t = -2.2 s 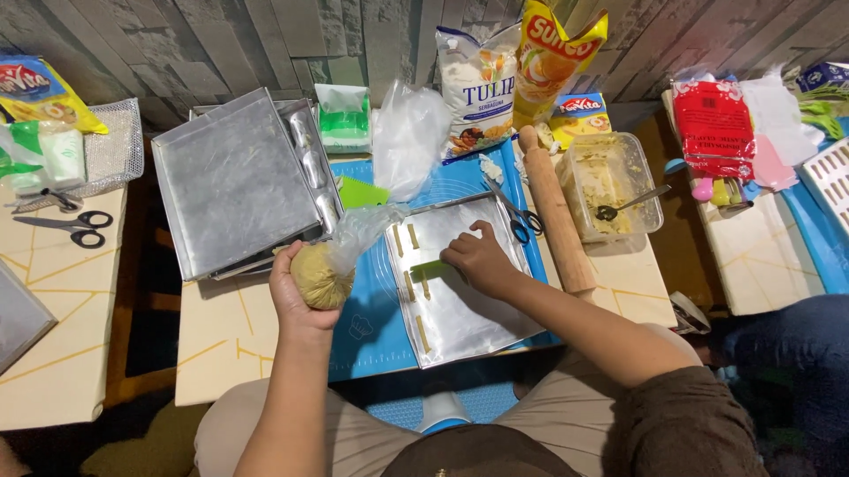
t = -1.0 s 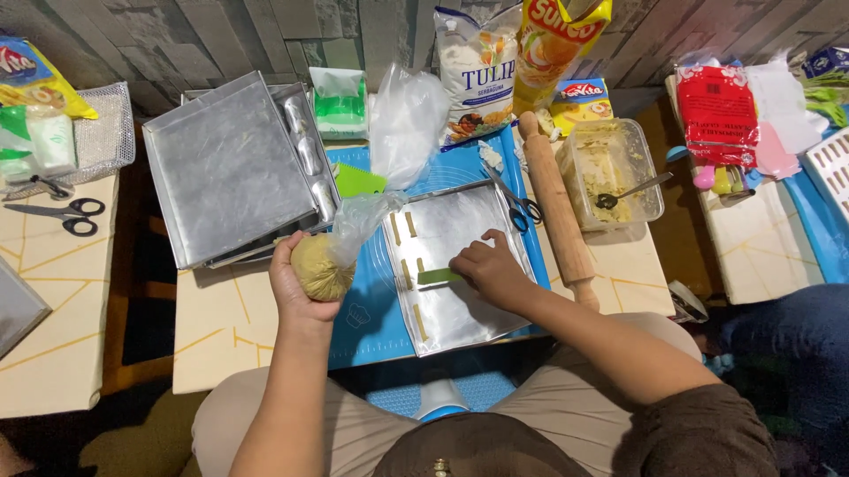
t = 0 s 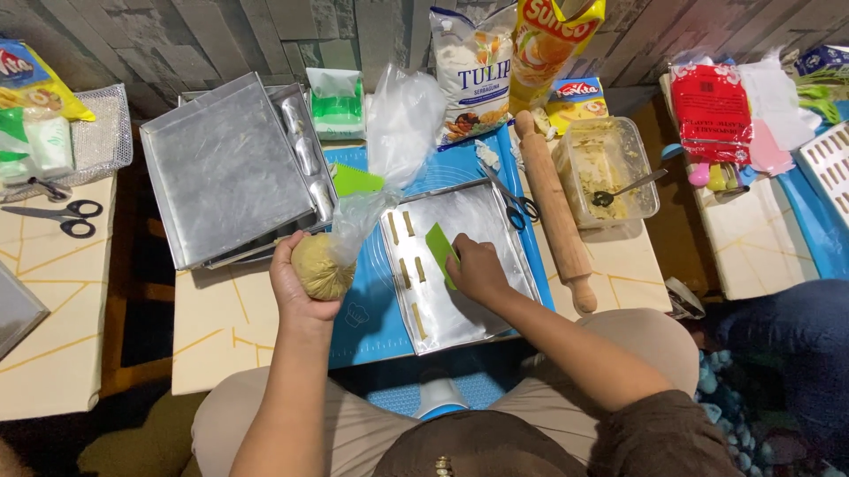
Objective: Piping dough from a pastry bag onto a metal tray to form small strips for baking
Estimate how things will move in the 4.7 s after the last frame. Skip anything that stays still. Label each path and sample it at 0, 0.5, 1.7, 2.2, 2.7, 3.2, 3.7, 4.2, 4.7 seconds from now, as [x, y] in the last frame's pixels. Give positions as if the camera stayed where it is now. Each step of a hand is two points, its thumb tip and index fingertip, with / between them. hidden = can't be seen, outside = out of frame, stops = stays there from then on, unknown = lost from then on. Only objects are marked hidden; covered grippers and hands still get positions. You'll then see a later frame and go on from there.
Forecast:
clear piping bag of dough: [324, 265] [322, 264] [324, 263] [323, 262] [325, 258] [327, 256] [336, 258] [354, 265] [399, 274]
green straight-edged dough scraper: [442, 253] [422, 252] [429, 253] [432, 237] [478, 133] stops
left hand: [298, 232]/[303, 235] [297, 231]/[301, 235] [298, 232]/[303, 235] [299, 232]/[302, 234] [303, 225]/[307, 230] [303, 225]/[308, 229] [315, 225]/[321, 229] [339, 233]/[343, 240] [401, 239]/[393, 231]
right hand: [450, 257]/[455, 256] [430, 265]/[433, 259] [435, 268]/[440, 260] [440, 254]/[444, 244] [502, 139]/[499, 134] [491, 129]/[483, 124] [519, 165]/[508, 145] [544, 164]/[539, 147] [497, 156]/[498, 158]

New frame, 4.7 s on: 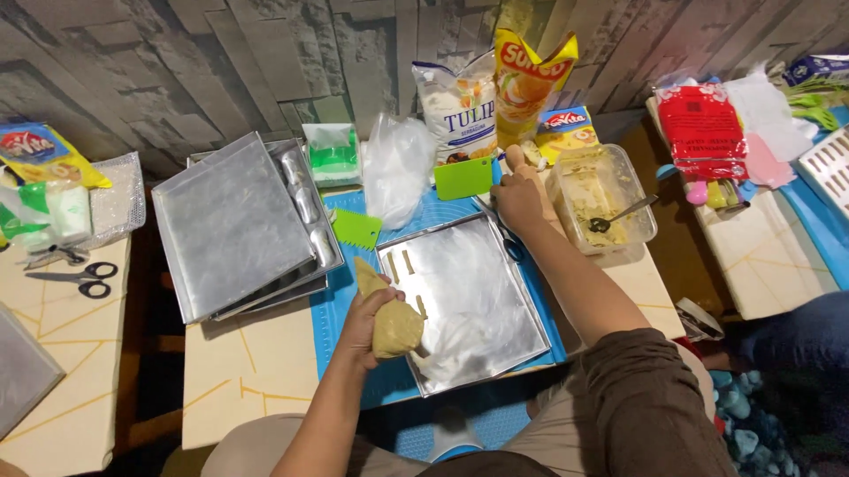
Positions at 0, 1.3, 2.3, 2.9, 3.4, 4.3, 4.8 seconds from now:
clear piping bag of dough: [394, 325] [411, 334] [411, 322] [422, 332] [429, 340] [450, 387] [464, 401]
left hand: [394, 290]/[387, 281] [404, 305]/[405, 304] [388, 297]/[373, 303] [421, 306]/[397, 299] [428, 311]/[410, 302] [424, 335]/[442, 337] [436, 353]/[456, 355]
right hand: [492, 194]/[492, 195] [438, 381]/[449, 370] [439, 341]/[441, 311] [446, 359]/[460, 359] [458, 344]/[464, 374] [462, 422]/[473, 439] [477, 435]/[482, 450]

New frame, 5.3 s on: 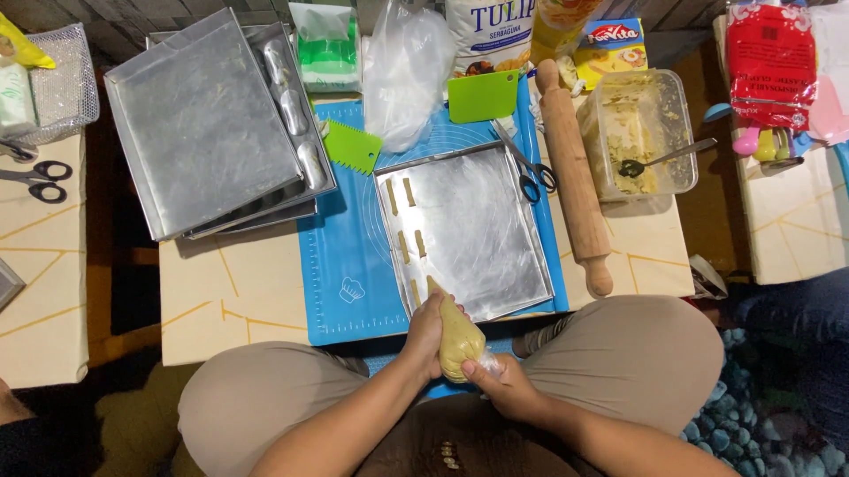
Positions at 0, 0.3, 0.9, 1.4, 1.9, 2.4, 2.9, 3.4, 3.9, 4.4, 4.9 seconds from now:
clear piping bag of dough: [459, 341] [458, 338] [458, 341] [460, 345] [461, 349] [463, 352] [464, 355] stops
left hand: [435, 294]/[453, 299] [434, 294]/[451, 299] [433, 298]/[453, 305] [435, 301]/[455, 309] [435, 305]/[456, 313] [435, 310]/[458, 318] [435, 316]/[460, 322] [434, 319]/[458, 324] [436, 326]/[466, 330] stops
right hand: [469, 370]/[466, 383] [468, 366]/[468, 382] [468, 368]/[469, 385] [470, 370]/[472, 388] [472, 373]/[474, 392] [474, 375]/[477, 395] [476, 378]/[481, 399] [479, 378]/[480, 401] [480, 379]/[482, 401] [480, 375]/[485, 401] [481, 369]/[481, 387]

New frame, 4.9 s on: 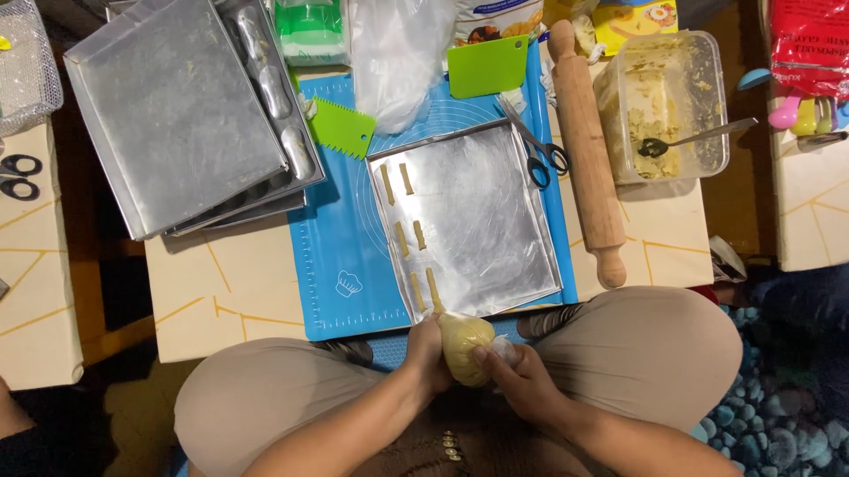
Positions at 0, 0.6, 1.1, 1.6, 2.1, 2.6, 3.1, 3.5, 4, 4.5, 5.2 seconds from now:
clear piping bag of dough: [467, 347] [469, 347] [476, 331] [481, 330] [479, 333] [483, 337] [436, 279] [425, 254] [417, 204] [423, 201] [427, 207]
left hand: [440, 312]/[462, 313] [433, 310]/[456, 317] [431, 323]/[459, 317] [440, 325]/[468, 321] [442, 328]/[469, 325] [446, 316]/[476, 313] [444, 268]/[410, 229] [426, 248]/[401, 201] [416, 167]/[388, 150] [420, 164]/[408, 141] [408, 156]/[420, 152]
right hand: [481, 357]/[481, 375] [489, 354]/[486, 376] [504, 325]/[484, 332] [508, 321]/[502, 330] [507, 323]/[507, 338] [509, 342]/[509, 357] [470, 321]/[471, 328] [460, 333]/[452, 294] [427, 238]/[459, 265] [445, 238]/[460, 254] [450, 245]/[462, 255]

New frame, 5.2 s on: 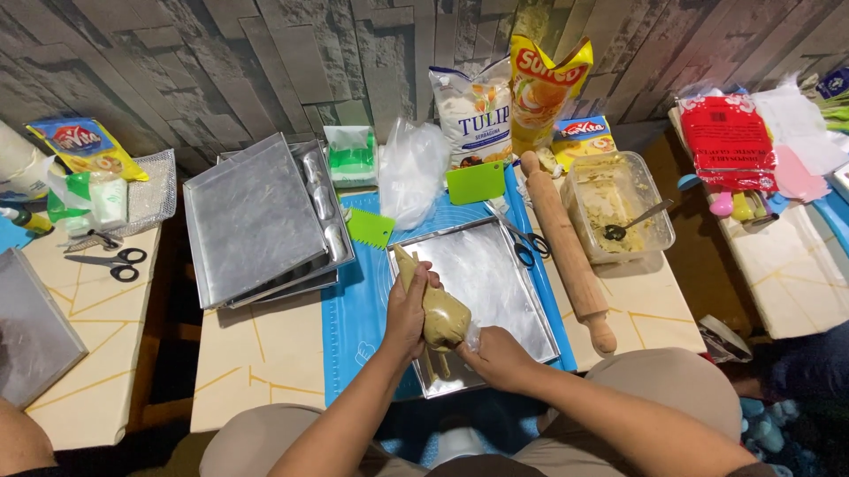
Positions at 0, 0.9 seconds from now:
left hand: [421, 267]/[430, 265] [409, 268]/[401, 273]
right hand: [459, 345]/[471, 356] [453, 324]/[460, 321]

